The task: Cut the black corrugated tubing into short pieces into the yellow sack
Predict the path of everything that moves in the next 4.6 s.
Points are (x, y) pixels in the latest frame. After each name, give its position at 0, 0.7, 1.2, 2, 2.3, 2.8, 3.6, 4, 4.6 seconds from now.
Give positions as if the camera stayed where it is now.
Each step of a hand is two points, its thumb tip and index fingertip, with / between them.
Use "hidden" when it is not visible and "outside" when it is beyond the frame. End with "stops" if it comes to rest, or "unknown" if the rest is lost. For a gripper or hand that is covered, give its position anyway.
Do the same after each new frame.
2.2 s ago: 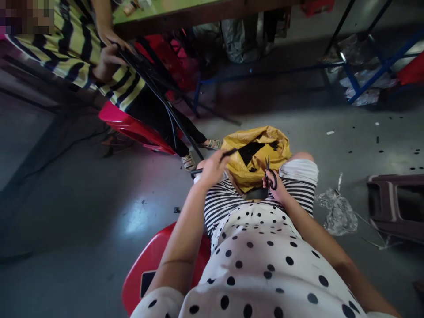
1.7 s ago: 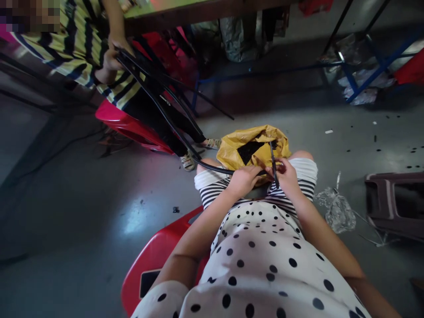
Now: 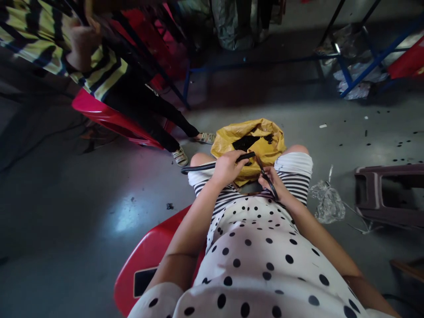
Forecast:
black scissors: (266, 176) (264, 172) (261, 174) (258, 173) (254, 168) (251, 167) (248, 166) stops
black corrugated tube: (208, 166) (202, 171) (204, 172) (204, 166) (202, 162) (204, 157) (206, 162) stops
left hand: (247, 160)/(248, 155) (239, 155)/(242, 150) (243, 159)/(243, 154) (244, 161)/(247, 158) (240, 158)/(242, 154) (236, 149)/(237, 147) (234, 162)/(234, 161) (238, 162)/(238, 162) (234, 163)/(234, 163)
right hand: (257, 179)/(262, 172) (255, 175)/(261, 172) (251, 177)/(257, 172) (248, 172)/(256, 170) (243, 165)/(252, 166) unknown

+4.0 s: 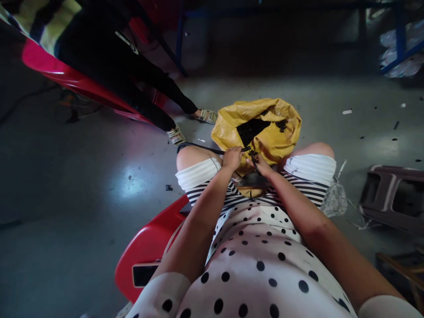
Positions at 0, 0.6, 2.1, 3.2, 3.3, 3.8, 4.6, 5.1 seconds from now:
black corrugated tube: (209, 148) (208, 152) (209, 152) (218, 155) stops

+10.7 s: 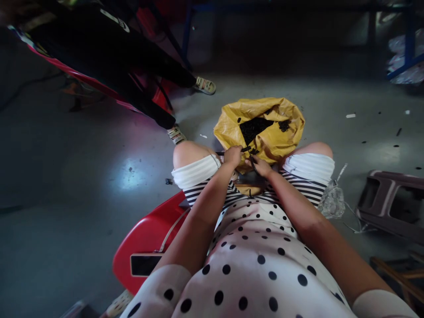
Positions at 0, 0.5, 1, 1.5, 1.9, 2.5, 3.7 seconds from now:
black scissors: (252, 160) (253, 159) (253, 158) (252, 159) (253, 158) (254, 154) (267, 129)
black corrugated tube: (221, 153) (220, 154) (219, 153) (220, 153) (219, 153) (219, 151) (216, 145)
yellow sack: (259, 133) (259, 133) (259, 133) (259, 133) (259, 133) (259, 133) (250, 110)
left hand: (242, 153)/(242, 151) (239, 153)/(240, 152) (239, 151)/(239, 150) (241, 154)/(242, 153) (240, 152)/(241, 151) (241, 146)/(241, 143) (243, 139)/(242, 136)
right hand: (245, 161)/(248, 161) (247, 159)/(249, 161) (246, 160)/(248, 160) (246, 160)/(249, 160) (246, 160)/(249, 161) (247, 156)/(249, 156) (259, 135)/(274, 124)

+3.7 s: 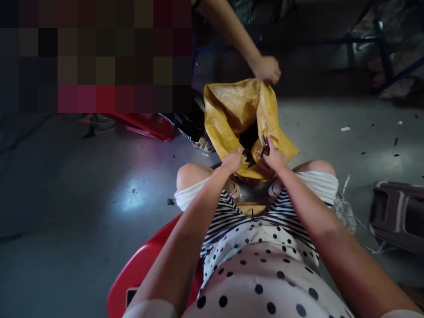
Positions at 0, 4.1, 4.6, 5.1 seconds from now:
black scissors: (266, 148) (268, 157) (265, 163) (268, 154)
black corrugated tube: (217, 165) (207, 164) (202, 163) (204, 163)
yellow sack: (248, 131) (254, 150) stops
left hand: (243, 158)/(242, 155) (245, 164)/(246, 164) (240, 156)/(239, 158) (242, 153)/(244, 154)
right hand: (258, 154)/(272, 142) (270, 160)/(268, 153) (262, 168)/(265, 166) (265, 155)/(269, 150)

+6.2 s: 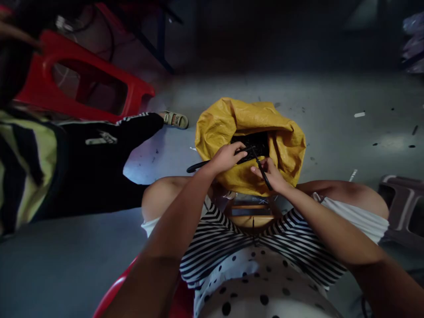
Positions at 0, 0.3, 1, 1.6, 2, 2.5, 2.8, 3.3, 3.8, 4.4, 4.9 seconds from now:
black scissors: (262, 170) (261, 173) (257, 176) (257, 174) (257, 176) (256, 177) (256, 177) (255, 176) (255, 176) (255, 178) (262, 160)
black corrugated tube: (201, 164) (200, 165) (241, 162) (242, 159) (242, 159) (242, 162) (241, 163) (240, 158) (242, 160) (243, 164) (244, 166)
left hand: (245, 153)/(246, 152) (245, 158)/(247, 155) (234, 167)/(236, 165) (236, 163)/(237, 162) (236, 164)/(238, 163) (237, 166)/(239, 164) (234, 167)/(238, 165) (235, 161)/(238, 158) (237, 164)/(240, 161) (237, 167)/(240, 170) (245, 170)/(246, 168)
right hand: (252, 169)/(261, 165) (249, 169)/(259, 168) (246, 172)/(258, 176) (247, 172)/(254, 172) (246, 173)/(255, 173) (245, 174)/(255, 176) (244, 175)/(256, 177) (245, 175)/(254, 174) (244, 173)/(253, 173) (243, 175)/(255, 177) (249, 159)/(257, 158)

